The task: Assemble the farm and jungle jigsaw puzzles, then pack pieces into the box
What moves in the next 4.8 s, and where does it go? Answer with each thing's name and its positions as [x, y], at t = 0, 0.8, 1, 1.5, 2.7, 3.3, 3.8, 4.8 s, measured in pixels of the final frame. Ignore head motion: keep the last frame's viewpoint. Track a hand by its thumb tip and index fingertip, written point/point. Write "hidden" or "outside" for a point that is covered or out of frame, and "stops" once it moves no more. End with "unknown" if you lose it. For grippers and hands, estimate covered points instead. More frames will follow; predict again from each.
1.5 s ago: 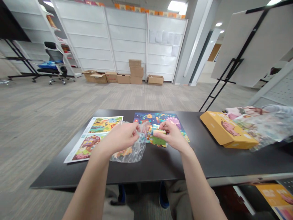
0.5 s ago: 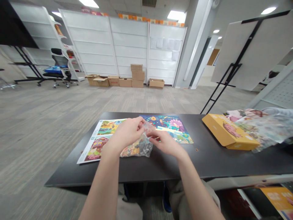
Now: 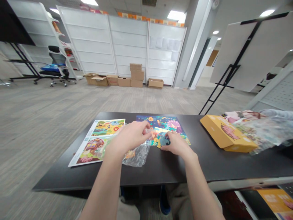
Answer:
clear plastic bag of puzzle pieces: [134, 151] [130, 150] [132, 151] [130, 150] [122, 146] stops
blue and green puzzle section: [171, 138] [171, 138] [171, 138] [169, 136] [179, 144] [176, 144] [175, 143] [174, 139]
left hand: [151, 132]/[149, 130] [145, 128]/[145, 131] [146, 128]/[146, 130] [152, 130]/[152, 130] [169, 151]/[167, 140] [170, 152]/[167, 141] [161, 151]/[161, 140] [150, 150]/[154, 138]
right hand: [163, 147]/[166, 139] [135, 146]/[130, 144] [157, 138]/[154, 137] [173, 140]/[172, 131] [180, 142]/[178, 142] [171, 141]/[173, 141] [172, 139]/[174, 138] [168, 137]/[171, 136]

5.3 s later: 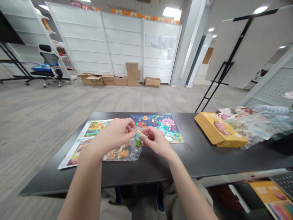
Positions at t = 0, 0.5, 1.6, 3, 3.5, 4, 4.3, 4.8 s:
clear plastic bag of puzzle pieces: [122, 149] [118, 150] [142, 130] hidden [239, 127] [238, 129] [238, 131] [235, 131]
yellow puzzle box: [220, 130] [220, 130] [220, 130] [220, 130] [220, 130] [220, 130] [220, 130] [200, 126]
left hand: [132, 132]/[135, 131] [132, 129]/[136, 128] [146, 123]/[145, 121] [155, 130]/[157, 127] [157, 132]/[159, 130] [155, 133]/[157, 130] [151, 138]/[152, 136] [153, 149]/[152, 138]

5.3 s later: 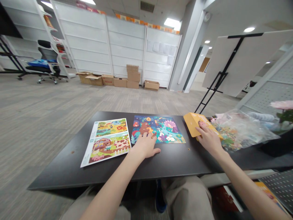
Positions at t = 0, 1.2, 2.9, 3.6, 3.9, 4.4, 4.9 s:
yellow puzzle box: [200, 126] [161, 142] [115, 134] [117, 132] [116, 134] stops
dark blue forest jigsaw puzzle: [157, 130] [157, 130] [170, 140] [174, 140] stops
left hand: [160, 150]/[157, 138] [132, 112]/[136, 113] [97, 121]/[98, 123] [110, 115]/[105, 111] [162, 145]/[159, 143] [166, 150]/[159, 143] [164, 151]/[158, 144]
right hand: [200, 134]/[196, 128] [184, 98]/[183, 101] [168, 140]/[165, 133] [151, 128]/[151, 124] [151, 128]/[152, 123] [150, 126]/[151, 123] [154, 121]/[155, 120]

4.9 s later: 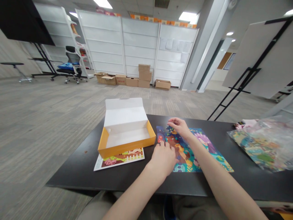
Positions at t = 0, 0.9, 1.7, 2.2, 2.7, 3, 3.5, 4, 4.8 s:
purple corner puzzle piece: [160, 130] [160, 129] [168, 129] [167, 135] [166, 134] [165, 135] [165, 134] [164, 133] [164, 132]
right hand: [167, 124]/[168, 123] [160, 130]/[161, 126] [169, 126]/[170, 125] [166, 133]/[167, 132] [163, 135]/[164, 132] [163, 134]/[164, 131] [162, 132]/[163, 131] [162, 130]/[163, 131] [164, 129]/[164, 129]

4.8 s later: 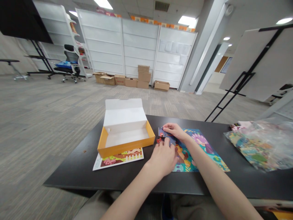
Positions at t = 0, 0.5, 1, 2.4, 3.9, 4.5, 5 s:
purple corner puzzle piece: [163, 132] [164, 131] [167, 129] [176, 131] [134, 133] [134, 139] [134, 139]
red and navy puzzle piece: [159, 141] hidden hidden hidden [161, 142] [162, 143] [170, 137]
left hand: [177, 156]/[172, 148] [171, 144]/[172, 140] [171, 142]/[172, 137] [176, 135]/[168, 133] [130, 130]/[129, 126] [134, 127]/[134, 126] [169, 150]/[169, 137]
right hand: [162, 129]/[162, 129] [164, 129]/[163, 129] [166, 126]/[166, 125] [176, 127]/[176, 129] [161, 146]/[162, 141] [163, 145]/[165, 143] [169, 140]/[171, 138]

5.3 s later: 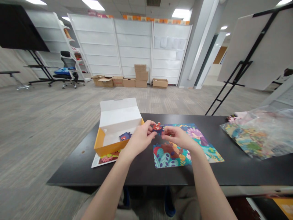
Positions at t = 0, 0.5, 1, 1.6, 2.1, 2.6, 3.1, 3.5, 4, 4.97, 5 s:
red and navy puzzle piece: [158, 128] [129, 131] [128, 135] hidden hidden hidden hidden hidden hidden hidden hidden
red and teal puzzle piece: [158, 150] [158, 150] [158, 145] [128, 131] [127, 135] [127, 135] [127, 135] [127, 135] [127, 135] hidden hidden
brown puzzle piece: [168, 149] [168, 149] [167, 148] [167, 148] [166, 145] [163, 130] [163, 124] [161, 128] [149, 122] hidden hidden
light blue leaf puzzle piece: [167, 160] [167, 160] [167, 160] [167, 160] [166, 157] [162, 143] [163, 135] [164, 138] [164, 129] [129, 132] [129, 132]
left hand: [155, 133]/[155, 126] [126, 131]/[127, 128] [157, 149]/[158, 141] [125, 129]/[126, 125] [157, 141]/[157, 134] [161, 136]/[159, 133] [161, 128]/[159, 129] [162, 130]/[163, 128] [153, 123]/[152, 125] [129, 132]/[128, 129] [129, 132]/[128, 130]
right hand: [162, 139]/[162, 137] [164, 156]/[160, 146] [162, 146]/[164, 145] [169, 155]/[166, 144] [165, 144]/[167, 139] [164, 140]/[163, 131] [163, 137]/[165, 136] [161, 139]/[163, 136] [165, 131]/[165, 130] [160, 167]/[159, 157] [160, 167]/[159, 157]

